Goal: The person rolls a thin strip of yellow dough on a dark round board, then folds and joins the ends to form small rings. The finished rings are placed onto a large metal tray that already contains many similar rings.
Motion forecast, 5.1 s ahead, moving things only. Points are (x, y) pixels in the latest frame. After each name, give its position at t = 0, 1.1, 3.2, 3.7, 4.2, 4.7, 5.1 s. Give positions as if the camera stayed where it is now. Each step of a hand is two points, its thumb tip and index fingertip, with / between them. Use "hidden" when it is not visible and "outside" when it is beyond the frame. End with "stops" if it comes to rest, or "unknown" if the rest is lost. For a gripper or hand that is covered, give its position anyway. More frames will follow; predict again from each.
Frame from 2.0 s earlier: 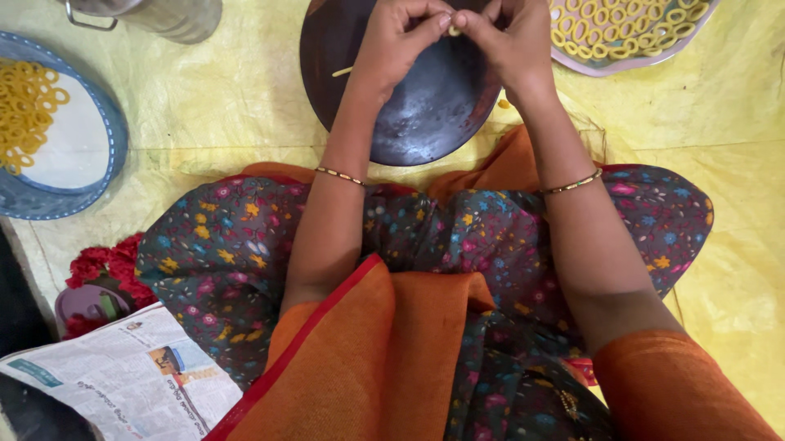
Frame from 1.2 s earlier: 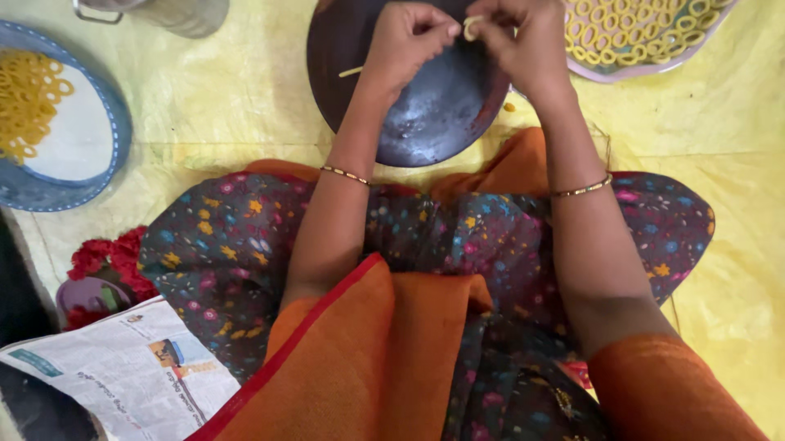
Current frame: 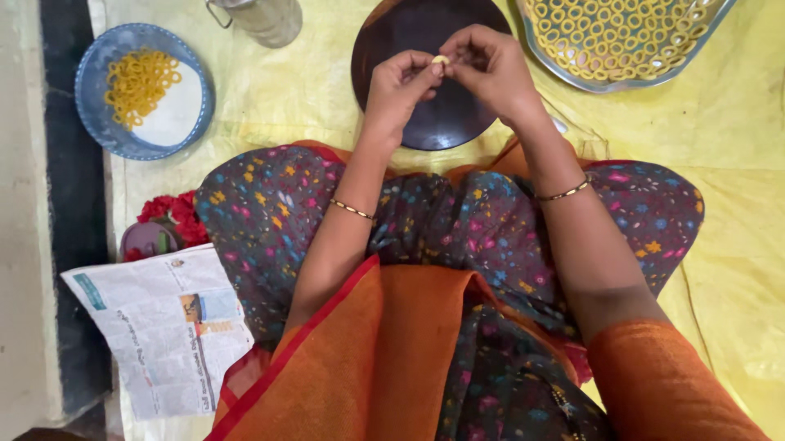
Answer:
small yellow dough ring: (440, 61) (423, 81) hidden hidden hidden hidden hidden
left hand: (435, 66)/(439, 67) (419, 91)/(426, 81) (617, 60)/(609, 66) (657, 92)/(655, 84) (666, 95)/(661, 88) (670, 88)/(662, 87) (652, 77)/(652, 73)
right hand: (447, 70)/(447, 54) (461, 92)/(463, 85) outside unknown

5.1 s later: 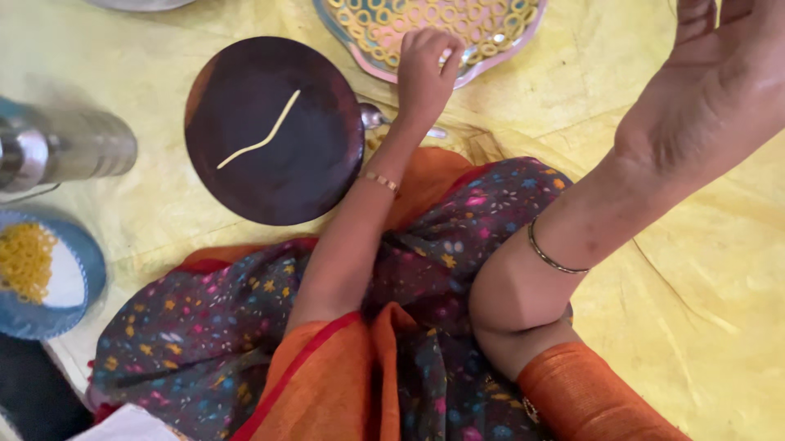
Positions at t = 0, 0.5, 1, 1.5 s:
left hand: (458, 53)/(456, 49) (187, 195)/(166, 190) (205, 185)/(174, 165) (191, 184)/(180, 183)
right hand: outside (265, 63)/(271, 60) (275, 118)/(251, 105) (272, 119)/(256, 111)

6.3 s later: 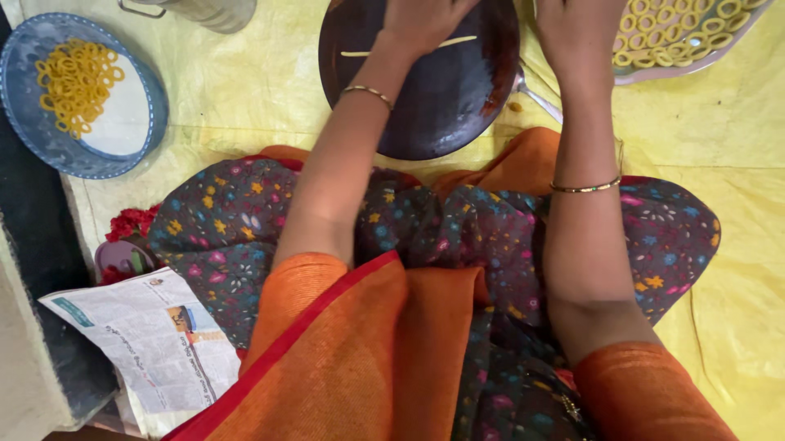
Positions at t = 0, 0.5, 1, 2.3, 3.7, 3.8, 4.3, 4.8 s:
thin yellow dough strip: (411, 49) (416, 79) (429, 99) (416, 43) (430, 92) (427, 83) (434, 66) (421, 63)
left hand: (472, 10)/(456, 2) (481, 79)/(477, 8) (453, 119)/(449, 53) (486, 13)/outside (517, 137)/(533, 72) (515, 115)/(533, 54) (405, 86)/(386, 72) (384, 94)/(381, 75)

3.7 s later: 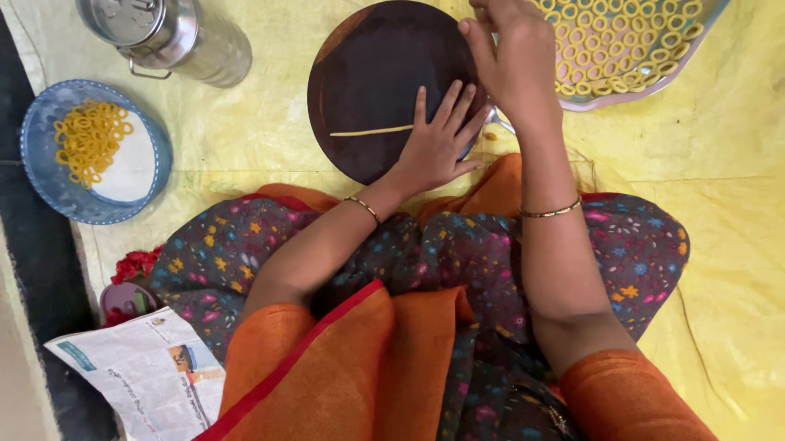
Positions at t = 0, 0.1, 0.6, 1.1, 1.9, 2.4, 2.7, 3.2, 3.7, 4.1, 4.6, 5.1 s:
thin yellow dough strip: (395, 129) (392, 121) (390, 107) (382, 104) (387, 108) (388, 116) (379, 108) (375, 106) (379, 111) (376, 104) (390, 116) (389, 119)
left hand: (482, 162)/(487, 103) (477, 142)/(485, 86) (367, 128)/(346, 117) (351, 135)/(346, 118) (462, 142)/(437, 86) (456, 149)/(427, 96) (380, 119)/(327, 82) (363, 136)/(346, 111) (359, 137)/(341, 113) (357, 138)/(342, 117) (349, 139)/(342, 130) (364, 122)/(358, 109)
right hand: (470, 26)/(477, 10) (469, 26)/(479, 17) (468, 47)/(485, 40) (427, 106)/(424, 80) (477, 27)/(484, 18) (471, 22)/(477, 29) unknown

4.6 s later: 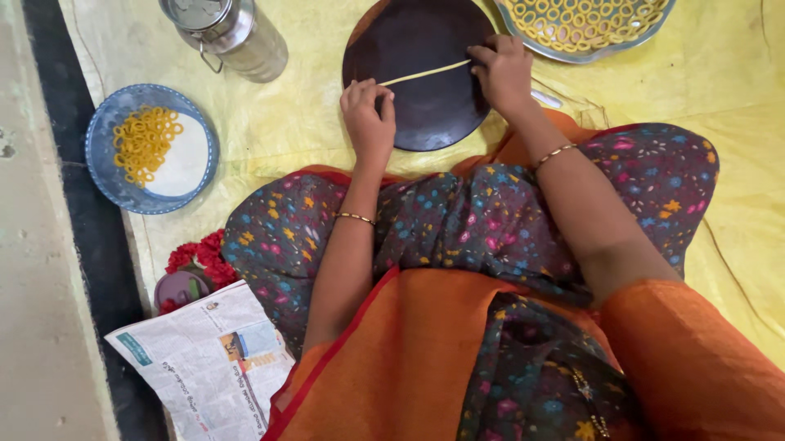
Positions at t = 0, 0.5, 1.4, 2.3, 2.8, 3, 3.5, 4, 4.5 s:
thin yellow dough strip: (424, 74) (426, 74) (432, 50) (421, 52) (410, 74) (406, 83) (408, 86) (424, 86) (424, 86)
small yellow dough ring: hidden hidden hidden (430, 45) (432, 58) (429, 53) (433, 61) (441, 47) (432, 56)
left hand: (389, 97)/(383, 88) (404, 78)/(399, 65) (424, 57)/(430, 50) (424, 50)/(427, 49) (425, 51)/(430, 53) (419, 51)/(426, 55) (422, 58)/(427, 65) (424, 51)/(418, 22) (432, 53)/(425, 50)
right hand: (475, 71)/(471, 49) (462, 60)/(462, 54) (463, 29)/(462, 24) (438, 46)/(436, 31) (435, 49)/(443, 27) (444, 36)/(440, 26) (436, 59)/(432, 50) (442, 47)/(443, 18) (439, 49)/(435, 32)

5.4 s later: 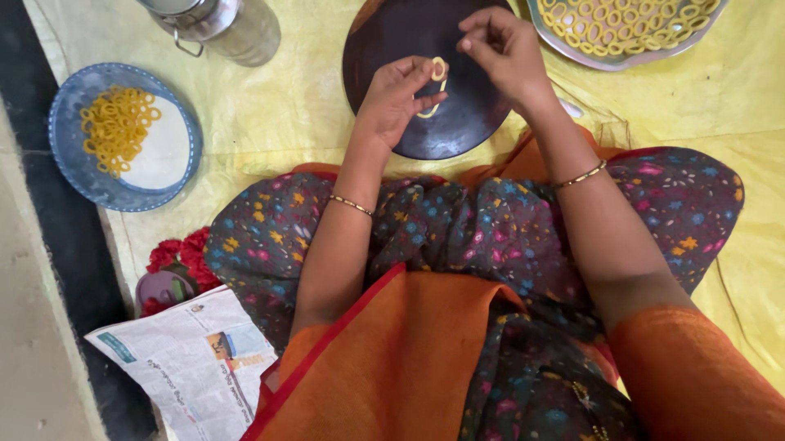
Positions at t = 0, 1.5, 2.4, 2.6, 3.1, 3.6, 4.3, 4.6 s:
small yellow dough ring: (438, 69) (429, 83) (413, 80) (417, 86) (427, 83) (433, 94) (501, 61) hidden
left hand: (427, 67)/(436, 72) (415, 87)/(425, 86) (411, 86)/(414, 83) (405, 82)/(414, 90) (433, 98)/(426, 84) (438, 103)/(432, 97) (453, 112)/(443, 98) (448, 110)/(440, 97)
right hand: (464, 46)/(464, 31) (450, 88)/(450, 76) (451, 94)/(451, 80) (450, 94)/(449, 79) (447, 70)/(433, 74) (442, 74)/(429, 87) (502, 60)/(498, 44) (611, 15)/(613, 0)

